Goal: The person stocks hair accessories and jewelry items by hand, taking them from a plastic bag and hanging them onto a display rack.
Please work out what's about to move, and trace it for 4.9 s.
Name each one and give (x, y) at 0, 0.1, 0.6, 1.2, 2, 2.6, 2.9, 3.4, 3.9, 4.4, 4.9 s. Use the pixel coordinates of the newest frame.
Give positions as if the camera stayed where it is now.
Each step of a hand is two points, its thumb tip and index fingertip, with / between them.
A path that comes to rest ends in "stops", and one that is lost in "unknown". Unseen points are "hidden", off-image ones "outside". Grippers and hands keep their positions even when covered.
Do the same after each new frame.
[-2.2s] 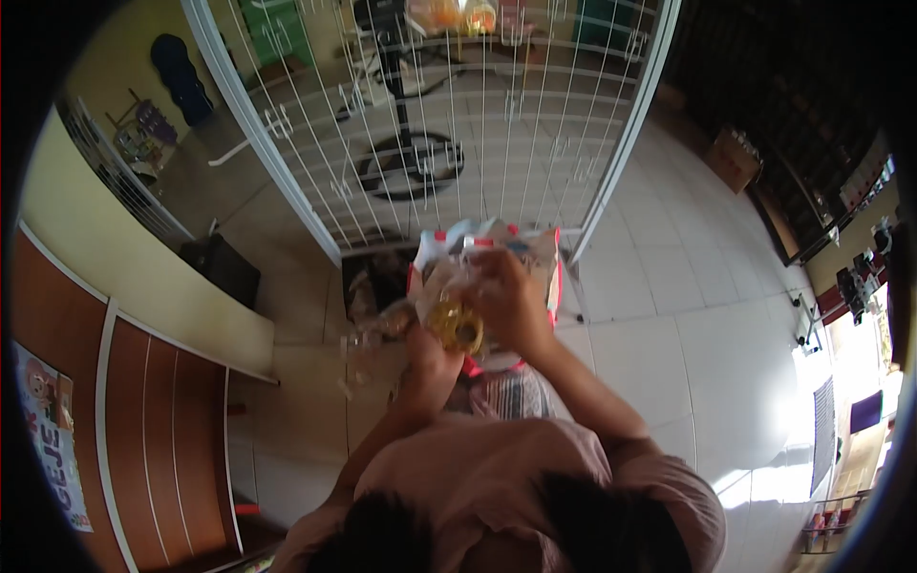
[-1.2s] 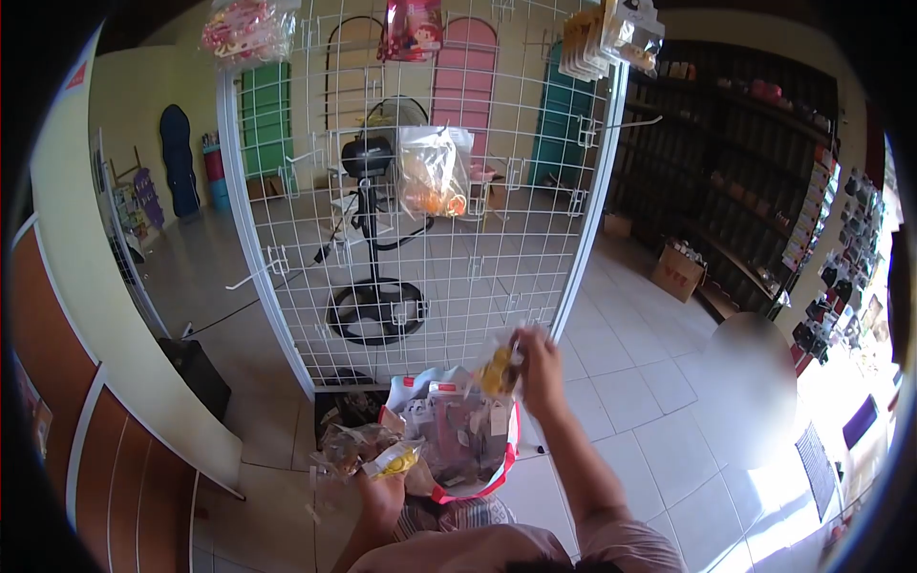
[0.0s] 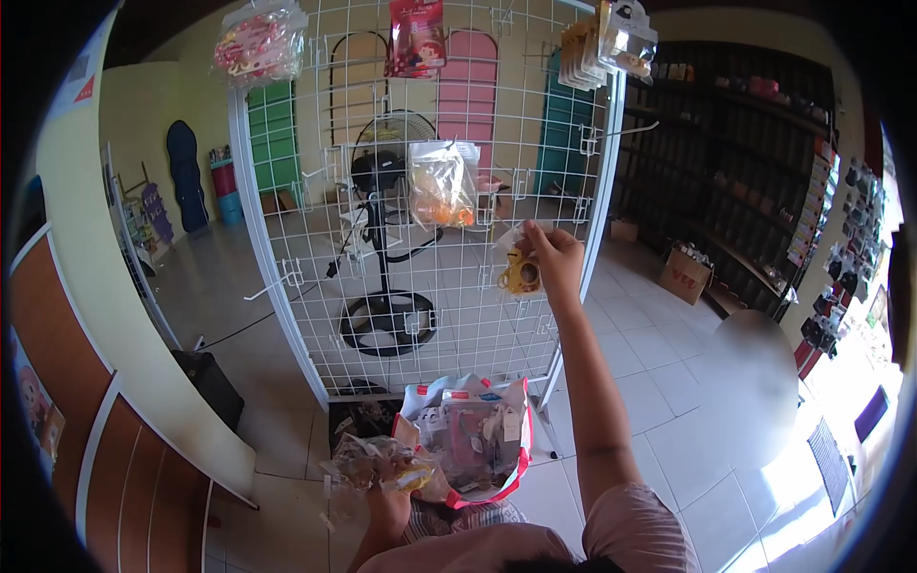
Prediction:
clear packet of yellow hair ties: (520, 266) (521, 265) (523, 266) (538, 335) (297, 220) (291, 213) (291, 213) (291, 213) (291, 213) (291, 213) hidden
clear packet of dark brown hair ties: (360, 464) (359, 463) (363, 466) (359, 473) (353, 489) (343, 457) (321, 403) (305, 259) (291, 200) (317, 197) (309, 213)
clear packet of light brown hair ties: hidden hidden hidden hidden hidden hidden hidden (296, 417) (309, 437) (320, 441) (304, 425)
clear packet of bright yellow hair ties: (411, 477) (411, 476) (413, 482) (419, 487) (402, 496) (391, 476) (375, 469) (335, 450) (344, 473) (351, 478) (329, 472)
left hand: (379, 467)/(394, 456) (387, 471)/(394, 457) (381, 474)/(397, 466) (400, 482)/(405, 472) (395, 482)/(393, 472) (369, 463)/(365, 446) (328, 405)/(321, 386) (295, 420)/(308, 411) (307, 441)/(319, 428) (316, 444)/(333, 434) (294, 429)/(314, 418)
right hand: (529, 225)/(526, 234) (528, 224)/(526, 234) (531, 224)/(530, 237) (537, 282)/(543, 282) (325, 169)/(336, 178) (322, 246)/(338, 227) (314, 426)/(316, 371) (341, 237)/(347, 231) (329, 167)/(342, 163) (342, 179)/(353, 183) (334, 385)/(324, 408)

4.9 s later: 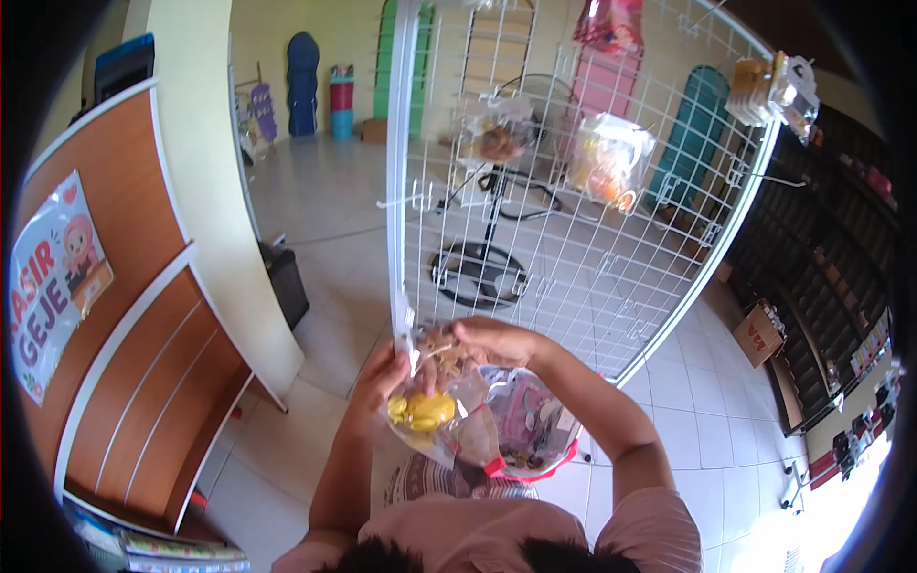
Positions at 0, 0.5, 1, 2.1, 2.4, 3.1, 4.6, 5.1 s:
clear packet of light brown hair ties: (441, 354) (514, 168) (505, 146) (498, 151) (484, 148) hidden hidden hidden
clear packet of bright yellow hair ties: (423, 408) (422, 398) (423, 383) (418, 332) (415, 296) (487, 140) hidden hidden
left hand: (402, 353)/(426, 347) (405, 368)/(414, 366) (404, 368)/(427, 358) (395, 321)/(419, 309) (385, 287)/(407, 275) (465, 100)/(473, 110) (497, 452)/(492, 453) (476, 460)/(481, 442)
right hand: (460, 320)/(429, 340) (530, 161)/(522, 162) (523, 140)/(518, 144) (504, 161)/(495, 171) (442, 299)/(431, 265) (518, 99)/(509, 121) (494, 464)/(506, 444) (521, 456)/(520, 447)

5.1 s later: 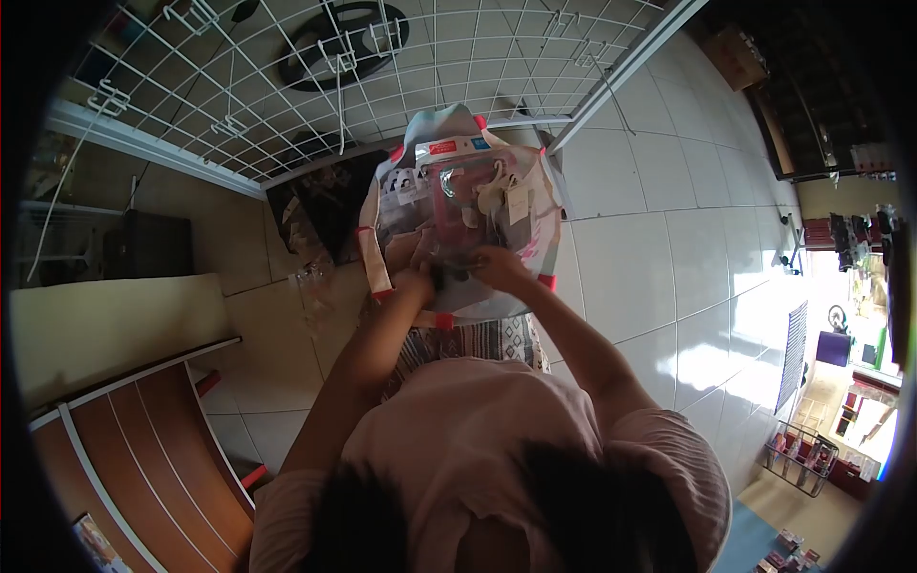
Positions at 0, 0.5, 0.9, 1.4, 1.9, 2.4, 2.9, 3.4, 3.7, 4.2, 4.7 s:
red-trimmed shopping bag: (461, 215) (460, 224) (458, 222) (456, 216) (461, 220) (462, 220) (459, 219) (456, 245) stops
card of tan spiral hair ties: hidden hidden hidden hidden hidden (500, 268) (505, 275) (493, 353) (492, 374) (485, 372) (488, 396)
card of green spiral hair ties: hidden (478, 218) (482, 218) (490, 275) (491, 260) (473, 264) (468, 261) (435, 353) (438, 370) (445, 361) (459, 402)
bunch of carded dark spiral hair ties: hidden (436, 277) (441, 270) (451, 303) (453, 304) (447, 302) (435, 286) (449, 373) (462, 384) (469, 392) (450, 352)
left hand: (426, 289)/(422, 258) (443, 288)/(426, 259) (447, 277)/(423, 249) (458, 286)/(455, 287) (447, 282)/(452, 270) (447, 258)/(450, 258) (420, 238)/(434, 250) (441, 357)/(441, 343) (447, 376)/(447, 365) (460, 387)/(461, 384) (431, 356)/(431, 350)
right hand: (475, 271)/(470, 256) (497, 230)/(491, 225) (495, 232)/(492, 224) (491, 270)/(502, 277) (496, 262)/(495, 265) (491, 263)/(491, 259) (496, 258)/(483, 252) (467, 369)/(448, 352) (475, 389)/(448, 361) (478, 375)/(463, 350) (465, 405)/(465, 378)

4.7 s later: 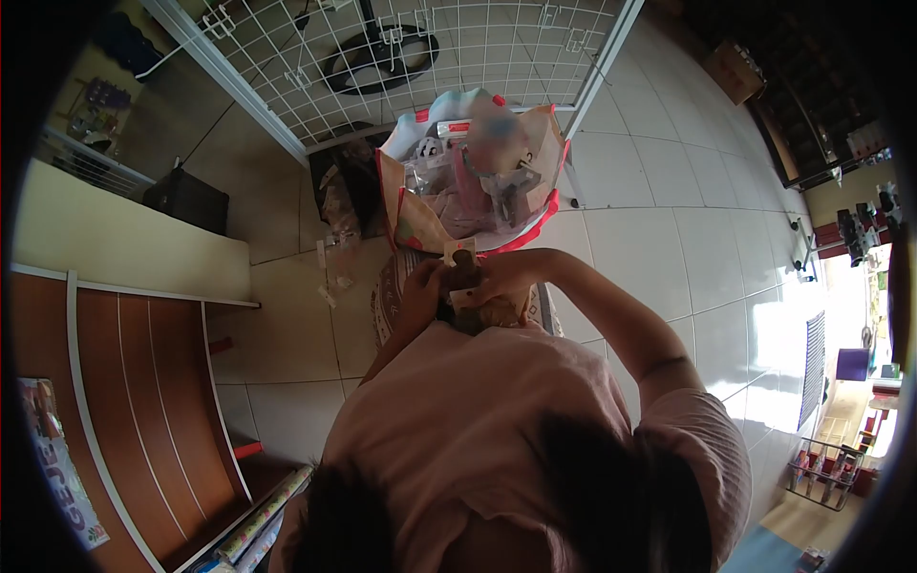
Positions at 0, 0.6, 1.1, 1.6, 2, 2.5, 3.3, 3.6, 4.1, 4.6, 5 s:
card of tan spiral hair ties: (497, 309) (499, 303) (494, 314) (492, 311) (492, 309) (481, 229) (490, 115) hidden hidden hidden hidden
card of green spiral hair ties: (467, 315) (466, 306) (464, 313) (462, 315) (460, 313) (416, 300) (372, 233) (350, 213) hidden hidden hidden
bunch of carded dark spiral hair ties: (461, 269) (463, 267) (457, 274) (453, 281) (451, 277) (447, 271) (414, 212) (394, 185) hidden hidden hidden
left hand: (443, 269)/(444, 268) (446, 272)/(445, 271) (445, 286)/(440, 277) (443, 297)/(443, 286) (457, 295)/(449, 291) (414, 257)/(426, 254) (384, 104)/(409, 102) (372, 63)/(400, 61) (365, 51)/(394, 49) (359, 58)/(390, 56) (351, 65)/(384, 62)
right hand: (473, 309)/(475, 297) (482, 300)/(491, 297) (475, 293)/(489, 289) (466, 295)/(478, 287) (467, 291)/(480, 290) (488, 201)/(459, 208) (481, 92)/(470, 81) unknown

